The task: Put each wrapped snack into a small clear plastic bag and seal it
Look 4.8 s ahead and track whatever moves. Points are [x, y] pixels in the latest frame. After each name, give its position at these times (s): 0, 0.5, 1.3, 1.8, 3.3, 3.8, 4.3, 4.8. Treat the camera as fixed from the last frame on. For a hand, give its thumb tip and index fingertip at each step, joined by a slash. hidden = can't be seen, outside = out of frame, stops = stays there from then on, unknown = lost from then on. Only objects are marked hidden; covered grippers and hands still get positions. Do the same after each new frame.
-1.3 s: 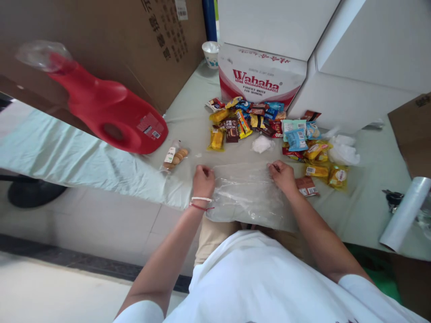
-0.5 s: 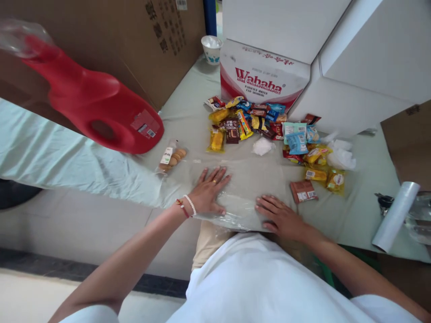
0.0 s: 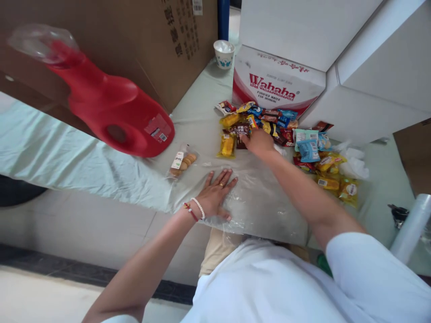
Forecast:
clear plastic bag: [259, 199] [257, 204] [257, 208] [259, 211] [254, 187] [255, 191] [260, 202] [270, 199]
dark brown cocoa snack packet: [242, 136] [247, 140] [254, 198] [258, 196] [258, 196] [258, 196] [255, 192] [258, 189]
left hand: [231, 217]/[236, 179] [232, 217]/[236, 179] [230, 217]/[236, 178] [233, 214]/[234, 179] [226, 190]/[220, 184] [235, 185]/[231, 176] [232, 186]/[231, 190] [261, 202]/[267, 195]
right hand: [244, 137]/[252, 136] [249, 154]/[251, 145] [256, 206]/[256, 196] [273, 240]/[266, 221] [275, 172]/[273, 170] [247, 176]/[246, 176] [250, 211]/[241, 201] [284, 193]/[286, 187]

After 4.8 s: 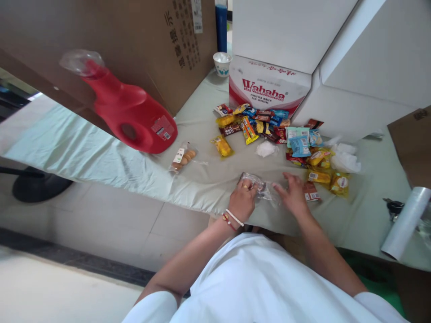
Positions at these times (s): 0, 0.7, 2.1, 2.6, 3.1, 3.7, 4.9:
clear plastic bag: [259, 188] [247, 183] [377, 163] hidden hidden [373, 136] [373, 136]
dark brown cocoa snack packet: [252, 183] [248, 183] [377, 163] hidden hidden [373, 136] [373, 136]
clear plastic bag: [265, 150] [265, 150] [265, 150] [265, 150] [265, 150] [270, 153] [262, 177]
left hand: [253, 193]/[260, 187] [245, 190]/[245, 182] [221, 200]/[224, 196] unknown
right hand: [275, 185]/[278, 180] [252, 178]/[247, 179] [378, 157]/[384, 158] unknown

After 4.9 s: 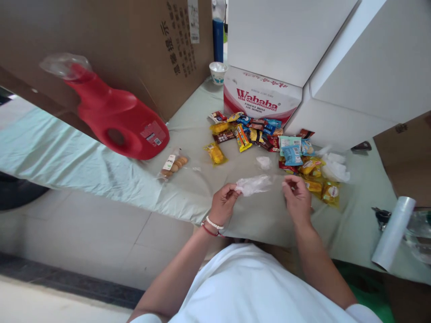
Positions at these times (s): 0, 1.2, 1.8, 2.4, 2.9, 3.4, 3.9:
clear plastic bag: [254, 186] [239, 193] [243, 200] [250, 197] [230, 195] [236, 206] [235, 203]
left hand: [243, 191]/[240, 192] [226, 185]/[223, 190] [220, 182]/[217, 188] [218, 185]/[210, 188] [202, 186]/[193, 186] [226, 193]/[225, 189] [224, 199]/[218, 182]

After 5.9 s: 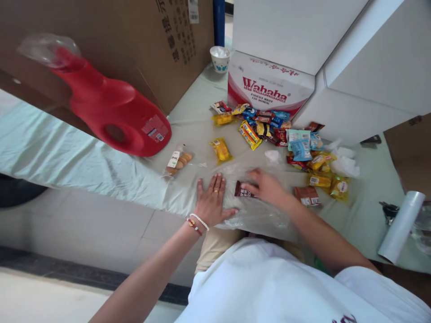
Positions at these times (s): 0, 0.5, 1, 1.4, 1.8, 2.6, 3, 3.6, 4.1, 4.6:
clear plastic bag: [251, 199] [251, 200] [251, 202] [250, 203] [248, 205] [245, 203] [250, 197] [248, 184] [246, 180] [247, 187]
dark brown snack packet: [272, 139] [270, 147] [246, 187] [243, 188] [243, 188] [252, 188] stops
right hand: [245, 181]/[246, 172] [270, 156]/[275, 150] [252, 199]/[251, 187] [247, 197]/[247, 187] [248, 196]/[247, 188] [268, 229]/[262, 223] [268, 185]/[265, 187] [270, 172]/[269, 170] [239, 161]/[239, 161] [247, 197]/[237, 190]

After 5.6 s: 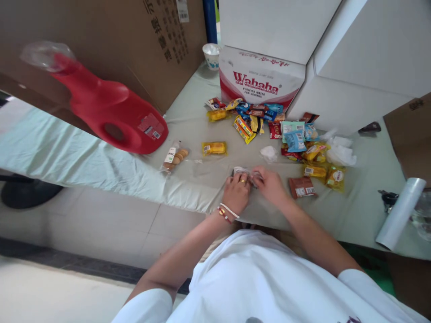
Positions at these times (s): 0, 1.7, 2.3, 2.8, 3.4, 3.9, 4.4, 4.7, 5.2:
clear plastic bag: [248, 177] hidden hidden [373, 129] stops
dark brown snack packet: [247, 176] hidden hidden [373, 129] stops
clear plastic bag: [268, 153] [268, 153] [268, 153] [268, 153] [254, 190] [245, 191] [249, 197] [248, 190] [250, 202]
left hand: [249, 186]/[253, 179] [221, 201]/[223, 199] [220, 202]/[223, 198] [222, 200]/[225, 198] [248, 192]/[244, 197] [237, 200]/[239, 201] [240, 205]/[242, 212] [229, 196]/[226, 202] [238, 190]/[239, 191]

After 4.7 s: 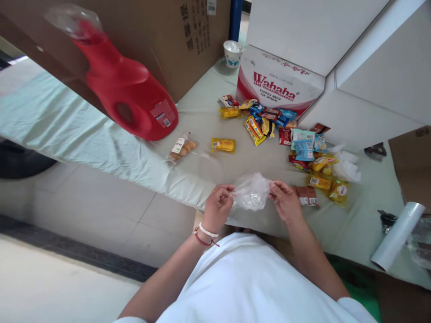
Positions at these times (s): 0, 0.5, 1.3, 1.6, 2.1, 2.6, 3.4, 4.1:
clear plastic bag: [251, 192] [252, 205] [252, 192] [252, 191] [259, 196] [244, 186] [249, 194] [259, 195]
left hand: [233, 196]/[230, 201] [245, 191]/[244, 192] [251, 201]/[248, 199] [247, 192]/[244, 196] [236, 180]/[231, 183] [230, 173]/[223, 174] [230, 180]/[223, 184] [243, 188]/[246, 183]
right hand: [269, 185]/[269, 185] [275, 190]/[273, 191] [255, 196]/[251, 195] [258, 192]/[256, 195] [293, 185]/[294, 186] [255, 198]/[254, 201] [274, 190]/[274, 190] [281, 181]/[284, 188]

